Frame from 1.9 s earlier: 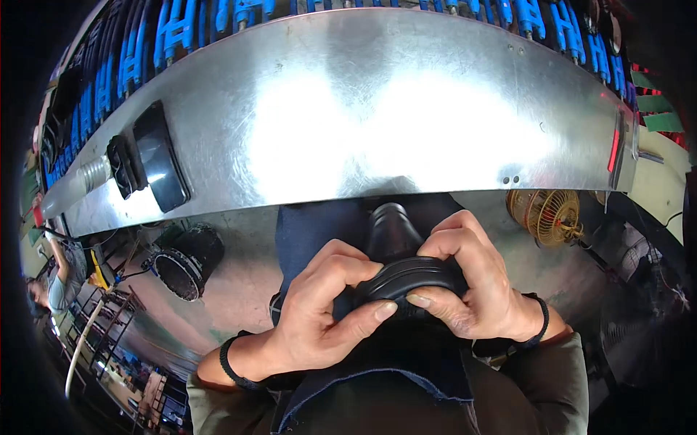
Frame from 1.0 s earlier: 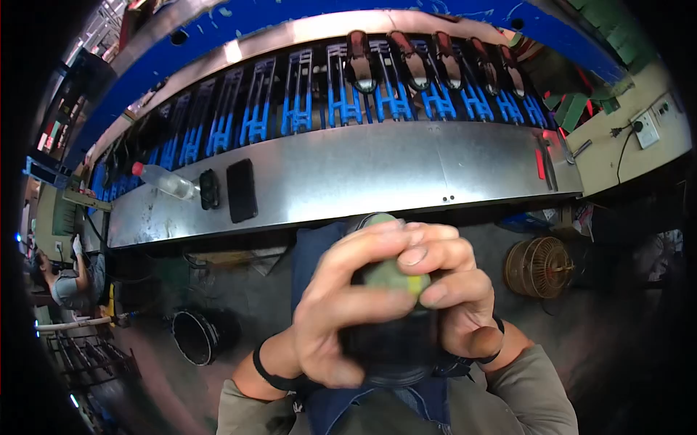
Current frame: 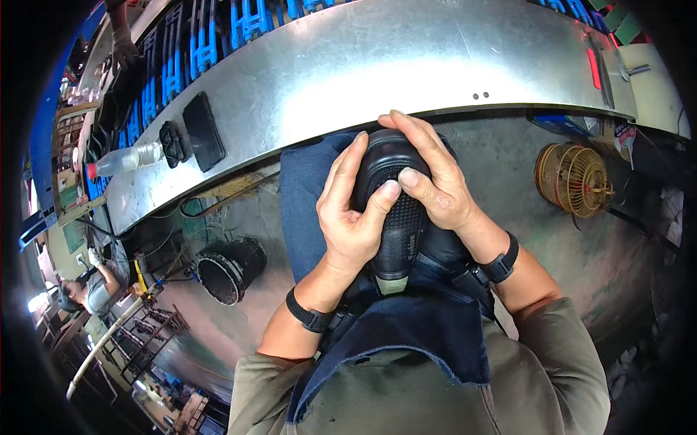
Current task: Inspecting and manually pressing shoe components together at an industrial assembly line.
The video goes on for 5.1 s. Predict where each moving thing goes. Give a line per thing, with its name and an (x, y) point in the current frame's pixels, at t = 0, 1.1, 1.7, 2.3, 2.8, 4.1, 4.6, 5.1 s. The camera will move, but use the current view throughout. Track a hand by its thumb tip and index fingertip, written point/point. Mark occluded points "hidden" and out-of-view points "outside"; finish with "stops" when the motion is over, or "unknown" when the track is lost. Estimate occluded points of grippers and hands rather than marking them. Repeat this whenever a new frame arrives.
black shoe with sole on green last: (393, 207) (461, 163) (212, 50) hidden hidden hidden hidden hidden
black shoe upper on green last: outside outside outside (450, 38) (479, 23) (458, 293) (470, 236) (426, 286)
black rubber sole: hidden hidden hidden hidden hidden (297, 281) (263, 361) (320, 336)
left hand: (389, 184)/(357, 137) (440, 220)/(413, 147) (207, 42)/(186, 40) unknown
right hand: (397, 181)/(391, 117) (542, 139)/(506, 111) outside (486, 81)/(487, 51) unknown

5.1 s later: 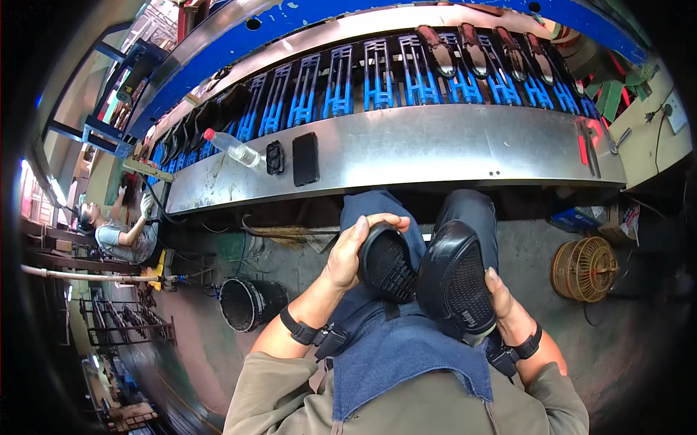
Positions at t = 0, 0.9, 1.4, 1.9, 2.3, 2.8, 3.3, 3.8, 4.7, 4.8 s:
black shoe upper on green last: (455, 281) (443, 316) (443, 321) (445, 330) (445, 328) (456, 314) (487, 297) (484, 294) (365, 297) (370, 298)
black rubber sole: (387, 264) (436, 271) (443, 286) (449, 300) (449, 298) (454, 282) (481, 263) (480, 258) (375, 247) (384, 248)
left hand: (358, 215)/(398, 218) (407, 256)/(445, 252) (416, 283)/(447, 262) (427, 308)/(453, 280) (441, 342)/(456, 287) (454, 314)/(439, 242) (479, 314)/(483, 229) (455, 299)/(482, 235) (330, 258)/(379, 218) (345, 264)/(373, 210)
right hand: (488, 268)/(440, 273) (490, 302)/(438, 295) (491, 305)/(436, 296) (483, 313)/(440, 308) (485, 306)/(436, 307) (488, 293)/(443, 302) (508, 262)/(460, 252) (504, 264)/(466, 254) (378, 271)/(380, 213) (389, 272)/(383, 215)

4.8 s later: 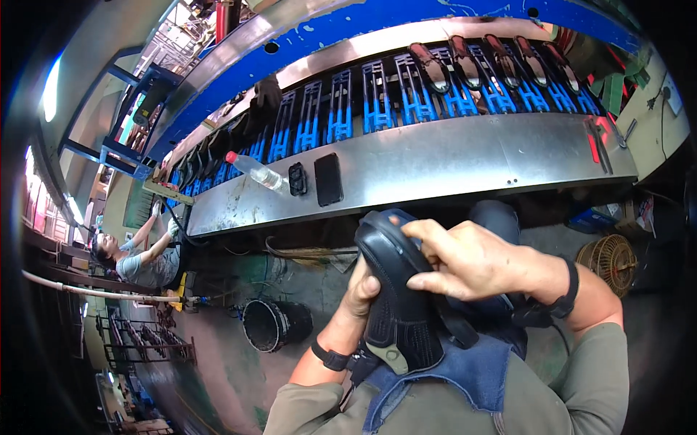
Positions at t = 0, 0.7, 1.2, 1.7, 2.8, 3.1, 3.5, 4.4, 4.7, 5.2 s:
black shoe upper on green last: (396, 310) (431, 297) (457, 270) hidden (444, 172) (443, 181) (441, 215) (434, 191) (431, 222) (419, 255)
black rubber sole: (409, 259) (423, 258) (442, 340) (448, 250) (436, 152) (442, 183) (423, 147) (437, 188) (433, 202) (431, 211)
left hand: (372, 277)/(396, 225) (385, 238)/(404, 221) (391, 240)/(407, 242) (433, 204)/(439, 208) (444, 216)/(441, 204) (438, 246)/(440, 214) (411, 211)/(390, 180) (450, 232)/(423, 196) (446, 241)/(413, 203) (448, 241)/(420, 202)
right hand: (415, 282)/(407, 228) (433, 305)/(431, 252) (436, 299)/(421, 279) (450, 205)/(444, 213) (456, 219)/(467, 198) (465, 233)/(443, 226) (445, 205)/(457, 166) (449, 222)/(448, 195) (445, 232)/(447, 197) (436, 227)/(438, 205)

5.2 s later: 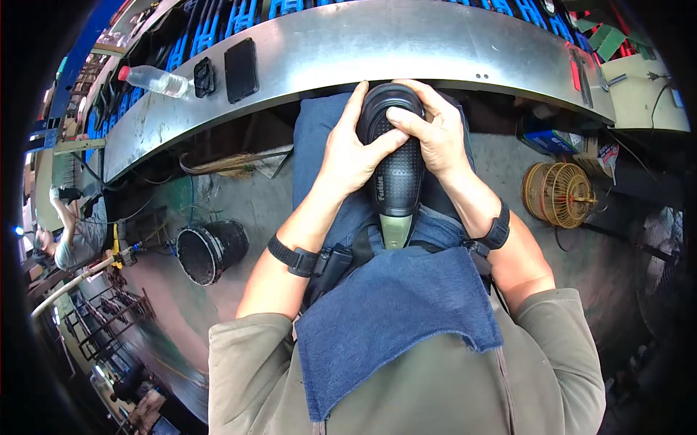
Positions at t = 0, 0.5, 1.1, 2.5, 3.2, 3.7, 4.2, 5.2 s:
black shoe upper on green last: (395, 165) (367, 184) (343, 152) outside hidden hidden hidden hidden
black rubber sole: (391, 89) (373, 92) (360, 103) outside hidden hidden hidden hidden
black shoe upper on green last: outside outside outside outside (539, 2) (542, 9) (483, 269) (547, 263)
black rubber sole: hidden hidden hidden hidden hidden (352, 154) (334, 166) (401, 160)
left hand: (404, 137)/(363, 85) (392, 129)/(362, 89) (321, 118)/(341, 111) outside unknown
right hand: (390, 116)/(391, 88) (395, 115)/(394, 76) (459, 151)/(443, 118) (488, 86)/(504, 59) (487, 62)/(505, 42) (501, 52)/(512, 26) (466, 142)/(473, 119) (500, 229)/(419, 186)

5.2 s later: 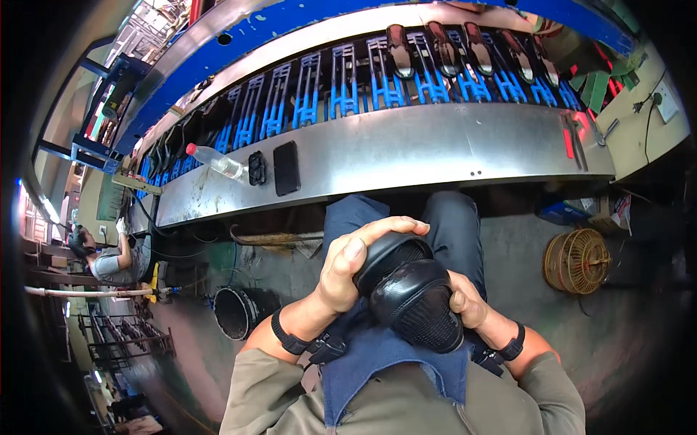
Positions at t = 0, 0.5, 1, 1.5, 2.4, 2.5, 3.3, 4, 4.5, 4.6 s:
black shoe upper on green last: (417, 306) (420, 311) (420, 312) (428, 307) (463, 290) (463, 290) (345, 295) (369, 296) (381, 267) (389, 232)
black rubber sole: (387, 256) (393, 272) (391, 278) (400, 276) (453, 236) (453, 236) (357, 239) (380, 240) (385, 327) (394, 277)
left hand: (350, 240)/(412, 228) (363, 275)/(424, 245) (363, 283)/(421, 255) (410, 323)/(416, 250) (429, 272)/(444, 220) (430, 273)/(444, 221) (312, 259)/(354, 230) (343, 260)/(379, 234) (360, 224)/(387, 234) (354, 244)/(370, 244)
right hand: (456, 299)/(410, 271) (463, 303)/(411, 278) (455, 302)/(409, 279) (462, 297)/(415, 276) (490, 257)/(427, 263) (490, 256)/(427, 261) (374, 270)/(371, 220) (393, 288)/(394, 236) (398, 296)/(368, 275) (390, 248)/(380, 220)

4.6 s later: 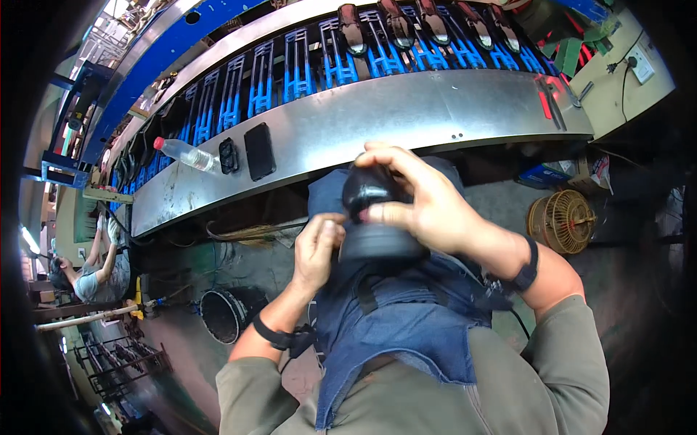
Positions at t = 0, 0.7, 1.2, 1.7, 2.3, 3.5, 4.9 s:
black shoe upper on green last: (372, 194) (378, 173) (375, 134) (395, 171) (355, 166) (373, 183) (257, 22)
black rubber sole: (381, 246) (394, 217) (382, 153) (400, 194) (333, 74) (381, 151) (261, 30)
black shoe upper on green last: (352, 28) (352, 28) (352, 28) (352, 28) (352, 28) (352, 28) (429, 74)
left hand: (334, 215)/(350, 215) (408, 288)/(411, 277) (386, 178)/(380, 172) (392, 219)/(384, 177) (325, 159)/(313, 126) (335, 177)/(361, 180) (410, 34)/(424, 2)
right hand: (375, 211)/(361, 182) (438, 278)/(434, 260) (395, 182)/(401, 160) (409, 192)/(386, 174) (407, 141)/(406, 115) (438, 219)/(434, 191) (446, 133)/(451, 106)

